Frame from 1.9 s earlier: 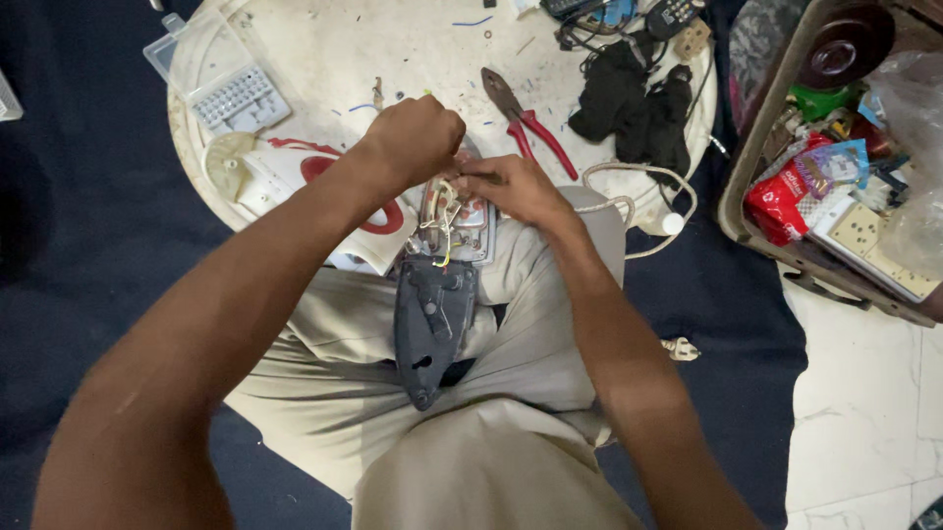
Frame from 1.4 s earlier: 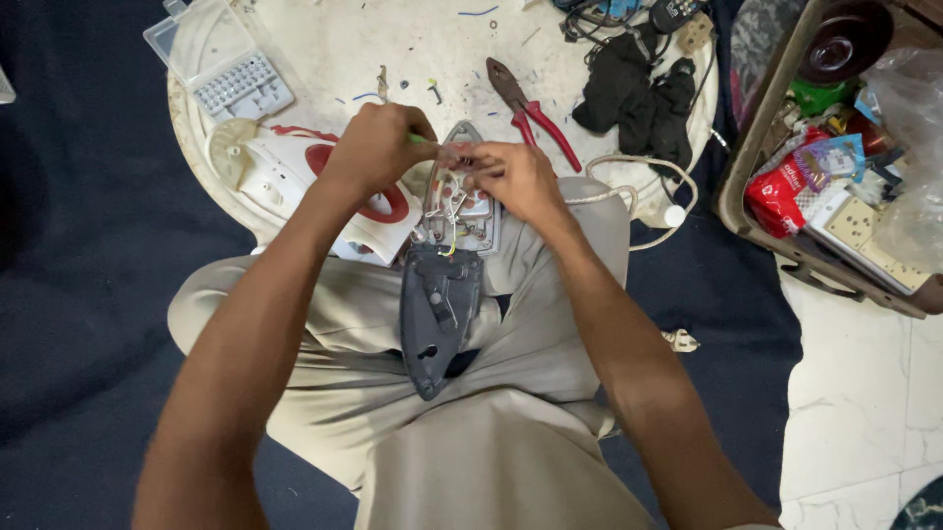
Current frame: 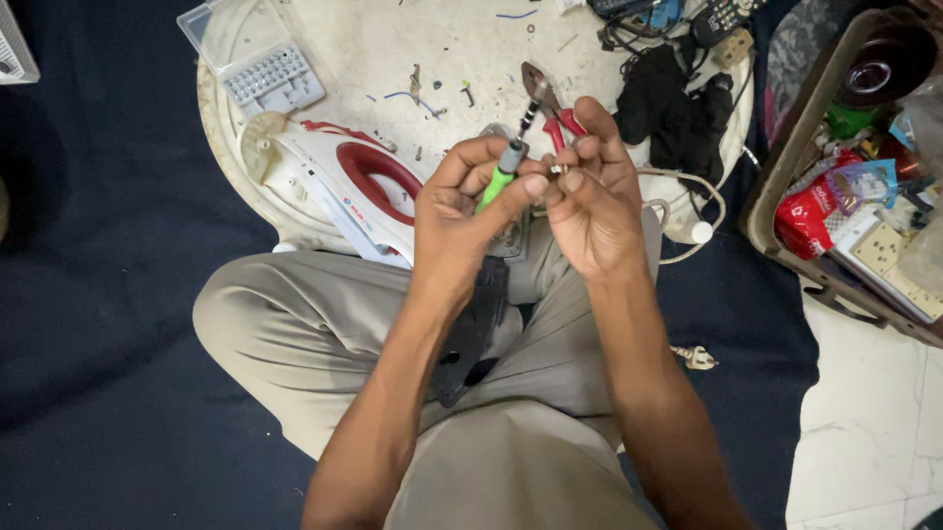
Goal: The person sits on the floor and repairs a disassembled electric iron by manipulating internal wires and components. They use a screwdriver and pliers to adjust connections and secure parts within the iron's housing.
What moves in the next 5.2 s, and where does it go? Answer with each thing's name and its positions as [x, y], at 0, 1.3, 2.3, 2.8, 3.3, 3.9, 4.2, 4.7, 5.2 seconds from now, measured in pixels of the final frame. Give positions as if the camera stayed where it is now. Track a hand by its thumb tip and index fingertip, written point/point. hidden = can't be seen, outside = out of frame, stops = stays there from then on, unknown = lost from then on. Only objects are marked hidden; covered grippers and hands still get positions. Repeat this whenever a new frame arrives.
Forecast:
green-handled screwdriver: [510, 159] [454, 101] [495, 167] [497, 175] [494, 173] [493, 174] [491, 173] [493, 176] [446, 185]
metal iron soleplate with wiring: [508, 233] [495, 192] [499, 193] [496, 192] [497, 195] [496, 198] [495, 201] [492, 204] [487, 198]
left hand: [532, 189]/[512, 148] [460, 110]/[445, 103] [507, 194]/[484, 174] [501, 193]/[485, 172] [501, 195]/[487, 169] [500, 205]/[482, 180] [501, 202]/[483, 183] [500, 198]/[481, 180] [456, 184]/[449, 173]
right hand: [568, 179]/[584, 105] [521, 152]/[523, 150] [514, 193]/[511, 174] [511, 192]/[511, 179] [512, 192]/[511, 178] [511, 190]/[512, 180] [514, 196]/[510, 178] [515, 199]/[508, 179] [512, 202]/[512, 169]

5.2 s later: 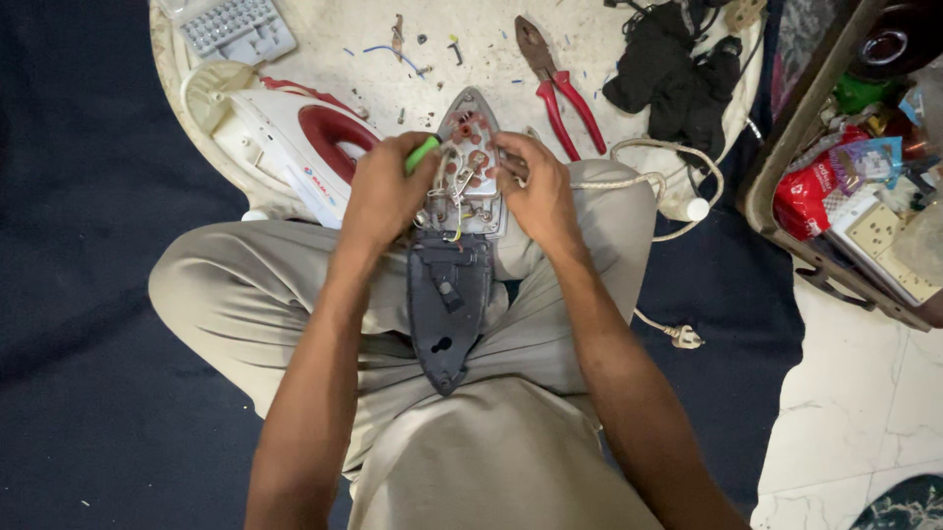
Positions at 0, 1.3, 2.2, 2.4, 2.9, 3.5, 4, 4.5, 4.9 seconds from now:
green-handled screwdriver: [423, 152] [463, 206] [472, 204] [472, 199] [455, 201] [430, 204] [404, 187] [393, 161] [405, 158]
left hand: [433, 151]/[426, 138] [477, 244]/[466, 216] [486, 234]/[479, 224] [495, 228]/[483, 218] [499, 233]/[482, 210] [437, 203]/[420, 191] [422, 178]/[412, 167] [396, 144]/[401, 157] [407, 142]/[415, 159]
right hand: [495, 172]/[497, 135] [484, 174]/[482, 147] [485, 171]/[483, 150] [483, 173]/[481, 150] [485, 171]/[484, 148] [465, 184]/[463, 158] [463, 180]/[464, 164] stops

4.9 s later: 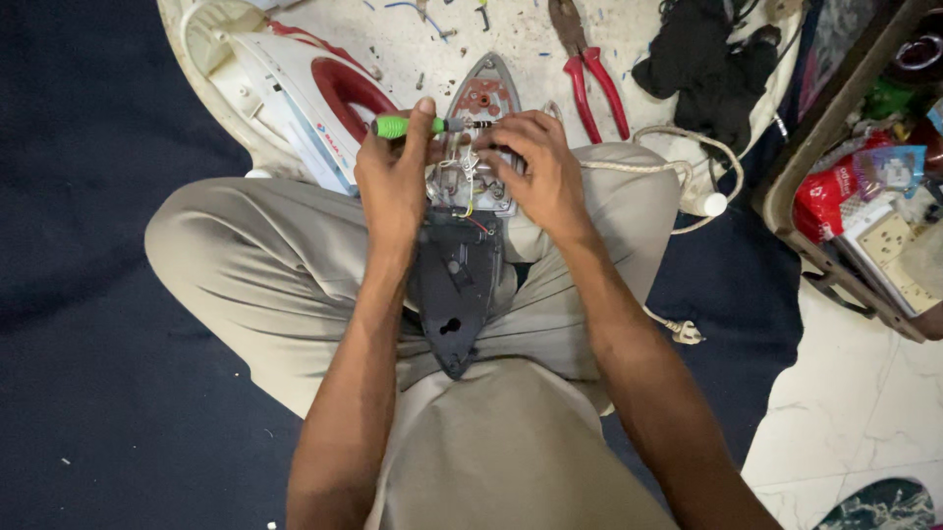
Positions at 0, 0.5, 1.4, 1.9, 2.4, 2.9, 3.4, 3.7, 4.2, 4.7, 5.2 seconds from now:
green-handled screwdriver: [418, 127] [388, 94] [369, 81] [378, 117] [386, 180] [460, 232] [482, 238] [464, 244] [504, 218] [513, 210] [524, 214]
metal iron soleplate with wiring: [479, 140] [474, 132] [491, 102] [498, 101] [500, 99] [499, 109] [502, 107] [504, 113] [507, 126] [497, 136] [492, 138]
dark grey plastic iron cover: [458, 290] [458, 290] [463, 239] [451, 221] [449, 215] [424, 178] [429, 183] [426, 187] [427, 233] [479, 272] [479, 272]
left hand: [423, 108]/[428, 128] [398, 78]/[382, 90] [352, 42]/[369, 47] [399, 112]/[374, 95] [426, 169]/[379, 166] [486, 197]/[459, 209] [507, 190]/[473, 220] [502, 200]/[458, 228] [516, 196]/[496, 213] [522, 205]/[523, 192] [531, 198]/[531, 197]
right hand: [482, 158]/[484, 140] [485, 158]/[489, 120] [503, 122]/[489, 112] [512, 119]/[487, 99] [504, 114]/[479, 91] [508, 113]/[491, 87] [515, 115]/[496, 89] [521, 117]/[506, 89] [518, 121]/[513, 95] [515, 144]/[512, 124] [509, 148]/[501, 125]

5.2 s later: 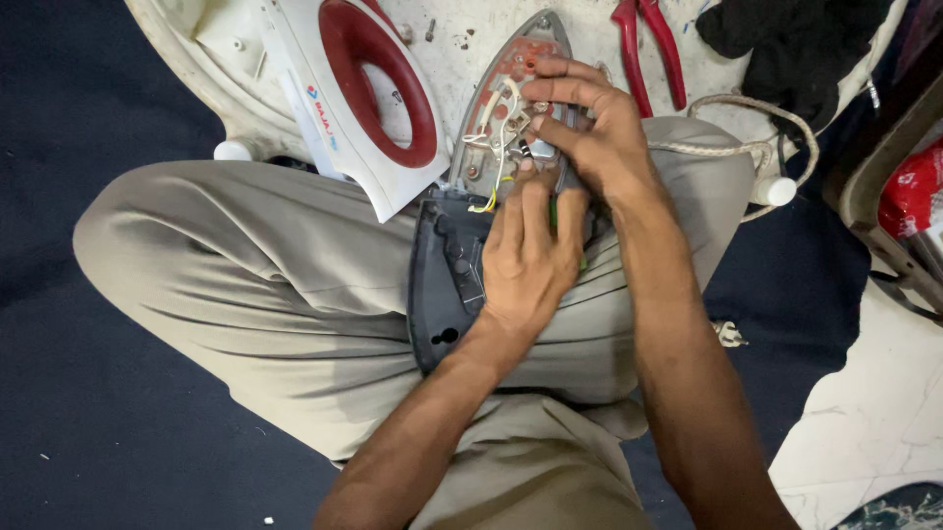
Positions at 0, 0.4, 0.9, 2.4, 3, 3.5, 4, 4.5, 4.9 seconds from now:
green-handled screwdriver: [554, 218] [564, 271] [464, 219] [461, 145] [452, 120] [442, 127] [432, 127] [417, 63] [503, 87]
left hand: [564, 199]/[564, 198] [548, 231]/[554, 206] [485, 189]/[464, 186] [498, 140]/[489, 132] [492, 125]/[482, 106] [483, 128]/[475, 110] [472, 126]/[455, 107] [463, 91]/[447, 79] [509, 119]/[491, 101]
right hand: [536, 128]/[528, 99] [539, 126]/[525, 99] [516, 148]/[506, 109] [514, 127]/[516, 104] [514, 129]/[514, 111] [513, 130]/[514, 110] [511, 125]/[517, 108] [520, 137]/[526, 100] [523, 132]/[532, 89]

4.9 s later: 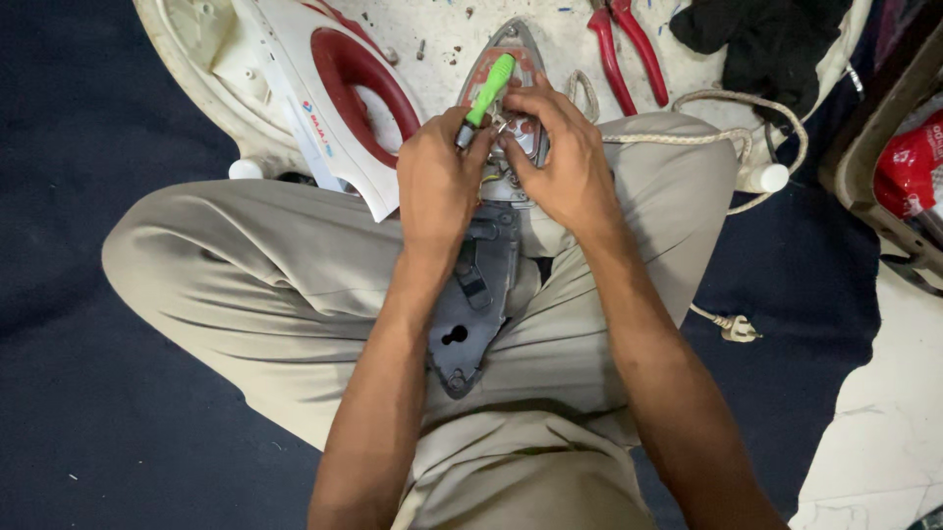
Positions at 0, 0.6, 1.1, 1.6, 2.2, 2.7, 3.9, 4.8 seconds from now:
green-handled screwdriver: [483, 100] [495, 98] [492, 96] [495, 94] [490, 97] [487, 96] [505, 115] [471, 104]
metal iron soleplate with wiring: [504, 115] [504, 111] [500, 113] [501, 105] [505, 108] [499, 105] [499, 124] [490, 134]
left hand: [490, 129]/[474, 114] [493, 134]/[477, 114] [491, 134]/[471, 120] [495, 129]/[467, 109] [495, 128]/[473, 126] [493, 133]/[462, 116] [485, 161]/[472, 139] [464, 141]/[455, 128]
right hand: [506, 139]/[510, 99] [507, 138]/[511, 98] [503, 144]/[509, 102] [506, 137]/[507, 100] [506, 145]/[508, 103] [503, 143]/[504, 106] [501, 151]/[509, 120] [495, 163]/[497, 131]

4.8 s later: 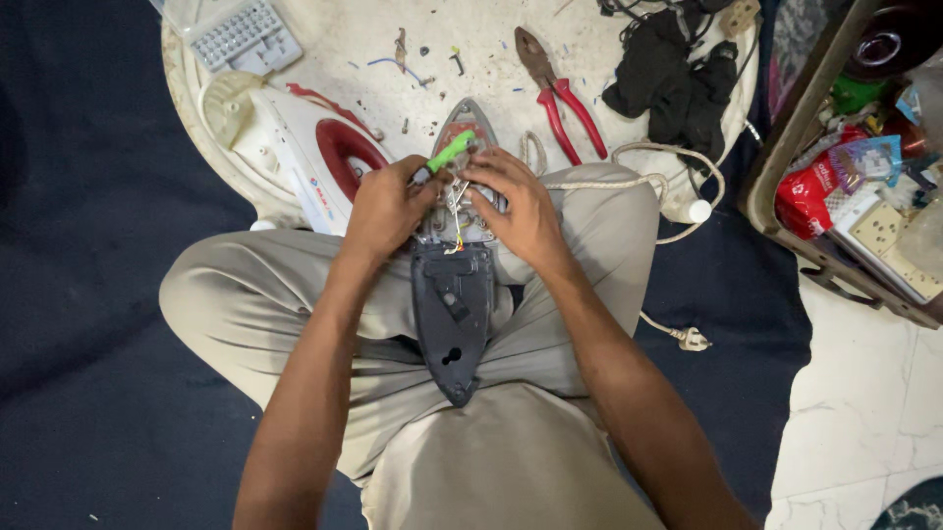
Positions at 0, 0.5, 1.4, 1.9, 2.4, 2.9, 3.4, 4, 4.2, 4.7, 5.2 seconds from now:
green-handled screwdriver: [446, 155] [451, 163] [457, 162] [455, 153] [446, 149] [448, 149] [467, 156] [468, 159] [458, 155] [446, 158] [444, 156]
left hand: [442, 183]/[434, 173] [460, 205]/[440, 184] [452, 187]/[443, 175] [459, 184]/[439, 183] [457, 182]/[435, 183] [458, 185]/[437, 181] [458, 193]/[445, 174] [458, 192]/[447, 169] [455, 194]/[436, 174] stops

